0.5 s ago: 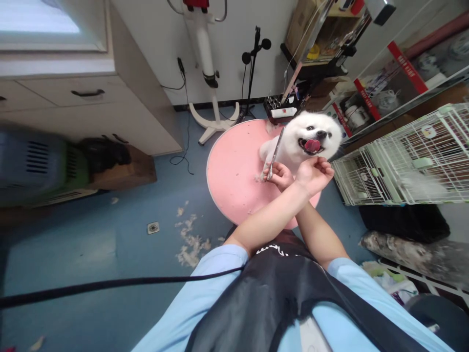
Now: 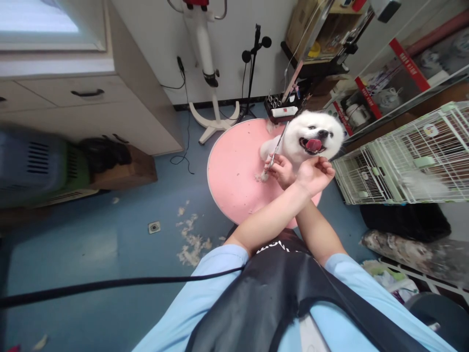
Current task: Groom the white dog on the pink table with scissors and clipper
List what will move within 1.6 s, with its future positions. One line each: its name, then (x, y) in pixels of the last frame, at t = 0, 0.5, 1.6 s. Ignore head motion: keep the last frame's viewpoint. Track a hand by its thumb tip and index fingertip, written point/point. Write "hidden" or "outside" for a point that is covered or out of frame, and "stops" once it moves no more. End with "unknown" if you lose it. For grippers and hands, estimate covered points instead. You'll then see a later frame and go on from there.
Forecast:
grooming scissors: (274, 156) hidden (317, 165)
left hand: (321, 157)/(319, 159) (295, 161)/(290, 161) (297, 151)/(296, 157)
right hand: (294, 155)/(293, 154) (261, 199)/(263, 199) (311, 176)/(311, 168)

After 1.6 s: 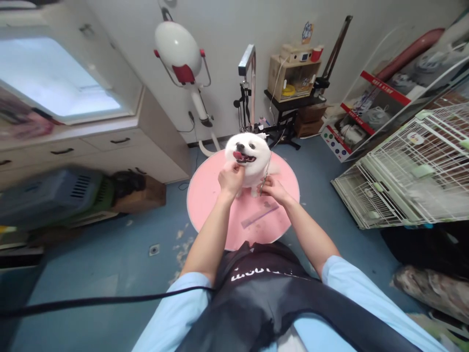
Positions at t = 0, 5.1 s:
grooming scissors: (264, 178) (255, 194)
right hand: (258, 188)/(261, 181) (243, 208)/(250, 202)

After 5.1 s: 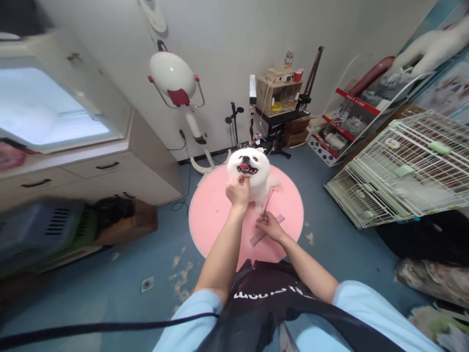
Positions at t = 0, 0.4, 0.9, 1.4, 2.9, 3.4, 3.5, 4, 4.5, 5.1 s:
white dog: (253, 174) (251, 176) (250, 178) (251, 179) stops
grooming scissors: (265, 208) (267, 191) (273, 181) (276, 174) (255, 154) (256, 156) (255, 155) (250, 158) (246, 159) (240, 175)
left hand: (246, 176)/(247, 181) (245, 178)/(244, 185) (244, 187)/(243, 195) (244, 194)/(243, 202) (262, 202)/(262, 207) (265, 204)/(267, 209) (266, 205)/(268, 208) (267, 205)/(269, 207) (268, 204)/(270, 207) (268, 200)/(271, 203)
right hand: (256, 224)/(261, 217) (259, 202)/(261, 195) (274, 197)/(270, 189) (283, 187)/(274, 182) (267, 152)/(265, 147) (268, 149)/(266, 147) (266, 151)/(264, 146) (260, 154)/(257, 146) (257, 156)/(253, 150) (246, 169)/(247, 169)

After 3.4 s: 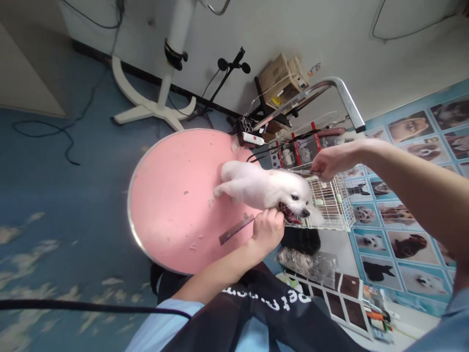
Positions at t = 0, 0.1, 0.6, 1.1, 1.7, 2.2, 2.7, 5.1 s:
white dog: (264, 188) (264, 187) (266, 189) (266, 188) (266, 187) (267, 187) (269, 187) (274, 187)
grooming scissors: (303, 173) (303, 171) (292, 170) (286, 167) (265, 177) (263, 177) (246, 178) hidden
left hand: (279, 219)/(279, 223) (280, 219)/(280, 223) (281, 220)/(281, 222) (283, 219)/(282, 222) (284, 216)/(285, 218) (285, 218)/(285, 219) (287, 211)/(287, 216) (205, 232)/(208, 237)
right hand: (327, 179)/(328, 177) (323, 179)/(324, 174) (312, 176)/(312, 166) (306, 175)/(306, 167) (284, 178)/(282, 177) (276, 181)/(277, 176) (264, 181)/(263, 178) unknown

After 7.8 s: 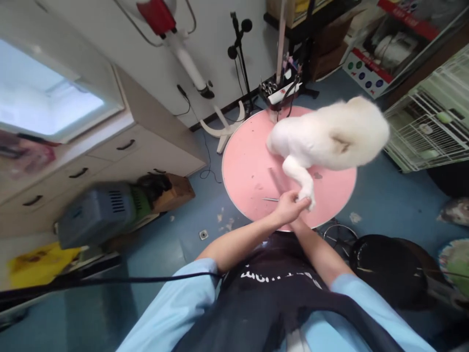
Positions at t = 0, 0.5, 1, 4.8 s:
white dog: (326, 139) (303, 145) (271, 143) hidden
purple grooming comb: (276, 182) (397, 187) (385, 184) hidden
left hand: (307, 200)/(305, 204) (260, 192)/(260, 192) (317, 205)/(313, 201) unknown

